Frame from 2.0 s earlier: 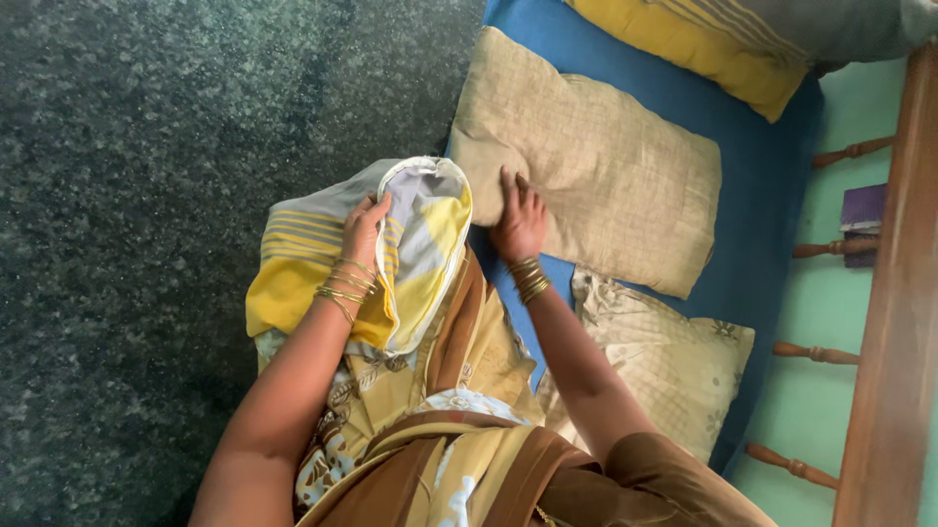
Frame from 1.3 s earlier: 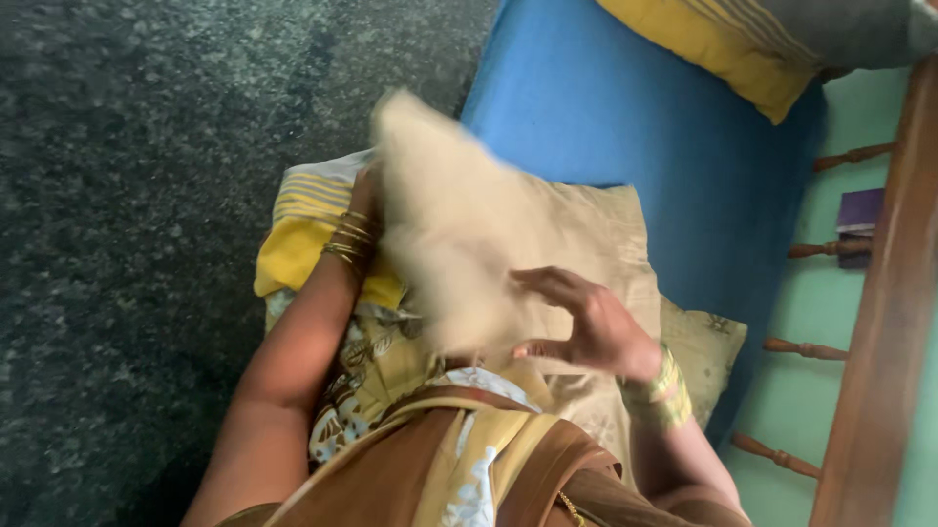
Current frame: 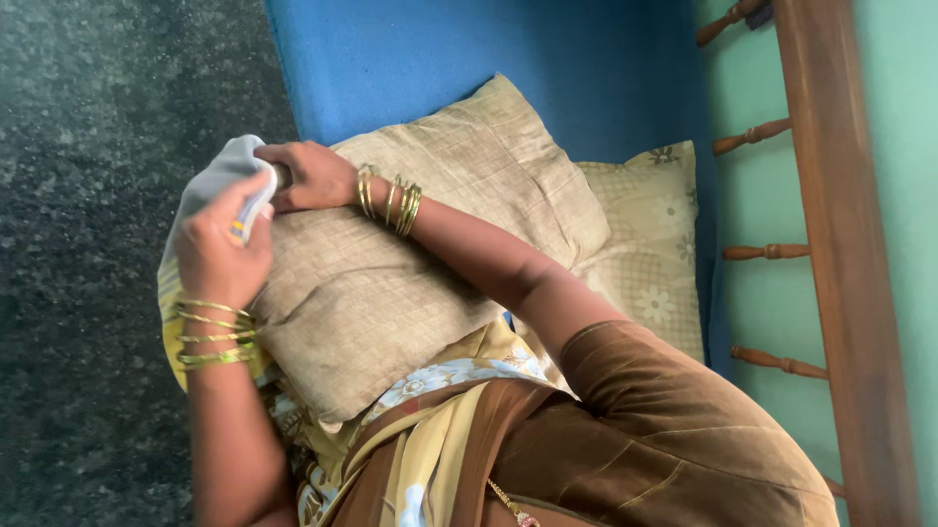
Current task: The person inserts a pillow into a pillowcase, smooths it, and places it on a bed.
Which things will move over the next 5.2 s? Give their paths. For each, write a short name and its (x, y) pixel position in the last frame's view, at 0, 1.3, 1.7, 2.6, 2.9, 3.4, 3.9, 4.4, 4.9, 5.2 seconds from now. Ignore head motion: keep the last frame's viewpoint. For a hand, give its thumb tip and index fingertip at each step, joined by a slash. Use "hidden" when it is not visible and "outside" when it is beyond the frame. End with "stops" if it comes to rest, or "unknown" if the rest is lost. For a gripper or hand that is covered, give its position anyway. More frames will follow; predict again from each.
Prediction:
plain beige pillow: (425, 256) (446, 220) (679, 123) (433, 222) (429, 230) (432, 209) (375, 214) (334, 209) (344, 205) (358, 202)
yellow and grey striped pillowcase: (205, 249) (191, 327) (256, 289) (224, 299) (225, 310) (196, 281) (181, 280) (135, 324) (102, 311) (144, 296)
left hand: (261, 207)/(260, 178) (196, 233)/(196, 219) (228, 218)/(241, 210) (270, 224)/(276, 216) (258, 211)/(271, 217) (267, 236)/(249, 216) (251, 322)/(229, 320) (191, 272)/(186, 282) (211, 285)/(191, 279) (262, 254)/(246, 263)
right hand: (266, 213)/(249, 163) (574, 152)/(572, 152) (662, 92)/(644, 78) (311, 181)/(307, 141) (321, 212)/(305, 164) (281, 101)/(292, 106) (335, 321)/(274, 267) (224, 262)/(204, 217) (209, 298)/(187, 278) (238, 325)/(220, 315)

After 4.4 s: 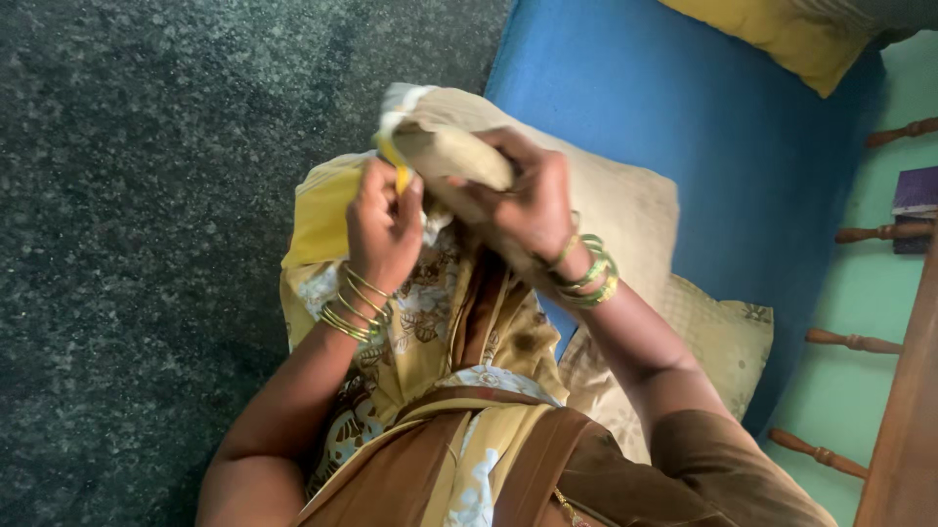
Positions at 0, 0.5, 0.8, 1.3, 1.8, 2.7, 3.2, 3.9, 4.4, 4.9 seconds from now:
plain beige pillow: (564, 198) (536, 200) (522, 206) (527, 206) (516, 215) (502, 215) (524, 286) (623, 144) (617, 144) (553, 237)
yellow and grey striped pillowcase: (349, 190) (354, 167) (354, 175) (363, 199) (363, 203) (379, 191) (458, 114) (531, 37) (530, 21) (470, 83)
left hand: (413, 179)/(402, 184) (433, 197)/(424, 184) (455, 198)/(434, 198) (447, 130)/(427, 97) (436, 134)/(425, 97) (437, 40)/(441, 37) (576, 178)/(603, 149) (491, 109)/(455, 90) (487, 83)/(475, 74) (467, 96)/(455, 75)
right hand: (453, 187)/(465, 147) (377, 206)/(373, 182) (359, 241)/(351, 225) (445, 251)/(431, 240) (456, 110)/(476, 103) (439, 144)/(455, 103) (522, 179)/(548, 132) (536, 142)/(571, 101) (549, 124)/(563, 87) (529, 197)/(524, 156)

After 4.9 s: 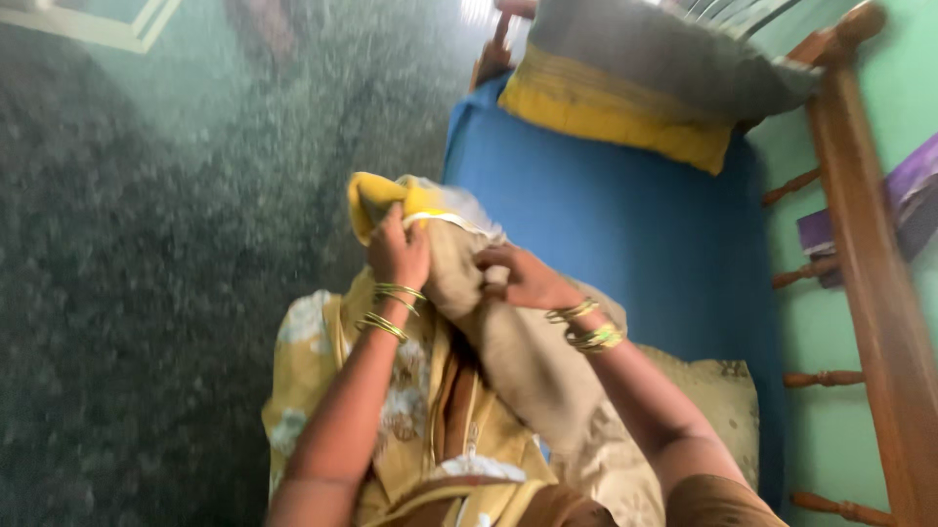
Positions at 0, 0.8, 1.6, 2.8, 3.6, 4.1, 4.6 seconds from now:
plain beige pillow: (513, 322) (508, 298) (495, 320) (477, 322) (552, 274) (555, 274) (594, 275)
yellow and grey striped pillowcase: (418, 209) (385, 217) (386, 252) (325, 263) (527, 177) (520, 181) (524, 173)
left hand: (417, 220)/(404, 206) (463, 282)/(453, 287) (438, 342)/(422, 342) (435, 229)/(430, 226) (512, 260)/(496, 232) (462, 233)/(461, 235) (537, 225)/(542, 217)
right hand: (484, 292)/(473, 259) (422, 290)/(419, 270) (486, 240)/(494, 246) (419, 300)/(437, 277) (594, 227)/(606, 226) (473, 294)/(509, 248) (552, 221)/(564, 208)

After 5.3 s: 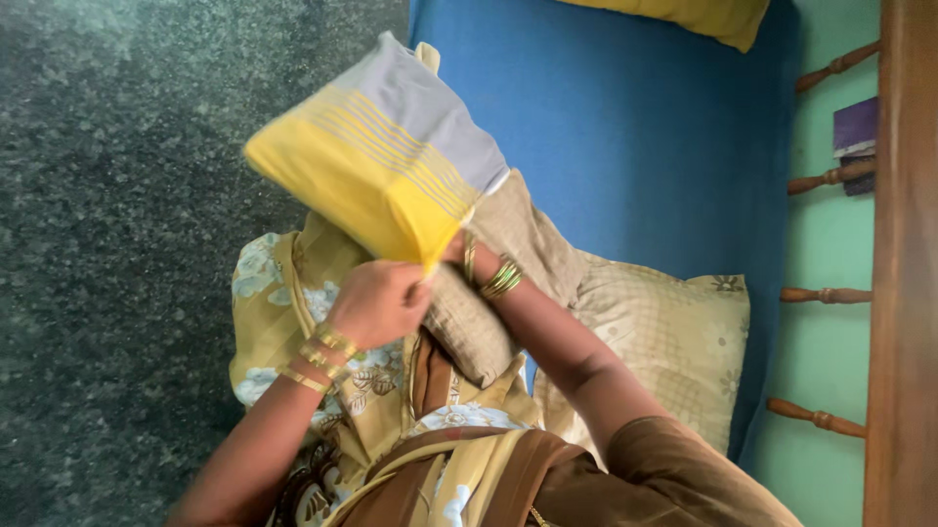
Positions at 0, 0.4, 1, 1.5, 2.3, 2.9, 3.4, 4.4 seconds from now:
plain beige pillow: (491, 256) (480, 272) (469, 256) (375, 284) (358, 286) (356, 294) (378, 244) (285, 100)
yellow and grey striped pillowcase: (381, 158) (381, 161) (378, 158) (338, 165) (335, 168) (285, 214) (319, 173) (298, 193)
left hand: (431, 287)/(419, 294) (433, 303)/(409, 307) (405, 268)/(399, 282) (211, 244)/(226, 238) (209, 241)/(208, 214) (225, 295)/(212, 265) (239, 253)/(235, 230) (126, 163)/(153, 160)
right hand: (413, 231)/(404, 199) (498, 196)/(492, 178) (502, 163)/(492, 174) (460, 171)/(452, 179) (421, 213)/(428, 176) (380, 210)/(375, 184) (415, 166)/(407, 139) (388, 36)/(377, 27)

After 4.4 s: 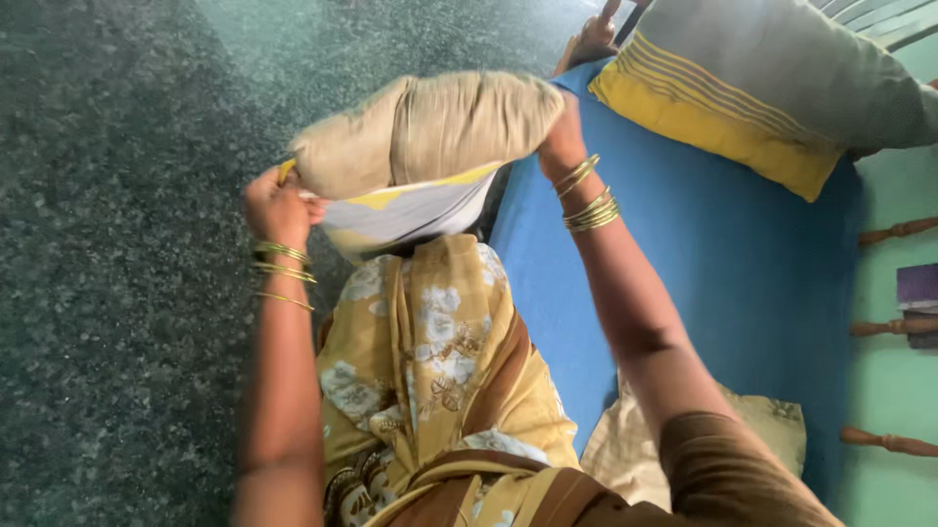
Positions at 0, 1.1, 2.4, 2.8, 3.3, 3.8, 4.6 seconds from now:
yellow and grey striped pillowcase: (410, 212) (562, 241) (547, 279) (541, 260) (647, 238) (637, 234) (600, 216)
left hand: (288, 156)/(307, 159) (611, 353)/(624, 312) (449, 255)/(441, 215) (413, 229)/(399, 206) (497, 220)/(475, 182) (558, 225)/(530, 192) (529, 201)/(497, 177)
right hand: (522, 103)/(515, 94) (781, 123)/(775, 118) (623, 333)/(640, 319) (663, 295)/(667, 292) (789, 321)/(826, 320) (713, 223)/(757, 207) (638, 223)/(671, 196)

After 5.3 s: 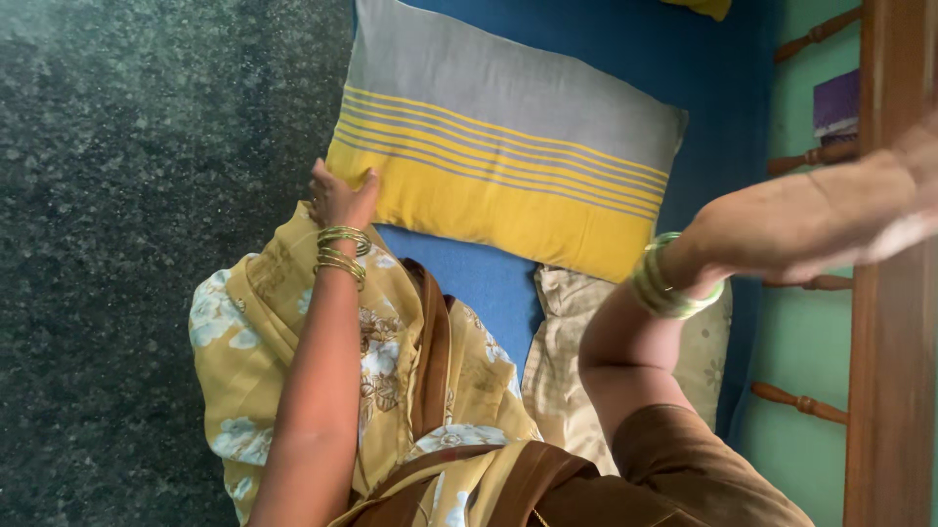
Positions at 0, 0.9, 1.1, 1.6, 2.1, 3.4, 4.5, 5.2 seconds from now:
yellow and grey striped pillowcase: (501, 146) (504, 152) (505, 142) (496, 142) (528, 165) (499, 122) (481, 141) (493, 143)
left hand: (375, 173)/(314, 153) (357, 174)/(331, 152) (345, 171)/(322, 150) (377, 165)/(323, 151) (434, 212)/(391, 165) (393, 160)/(315, 152) (357, 153)/(322, 165) (355, 150)/(350, 160)
right hand: (765, 120)/(790, 103) (395, 79)/(438, 26) (370, 41)/outside (455, 106)/(474, 61) (647, 80)/(695, 43) (702, 44)/(754, 21) (712, 68)/(779, 45) (610, 245)/(649, 248)

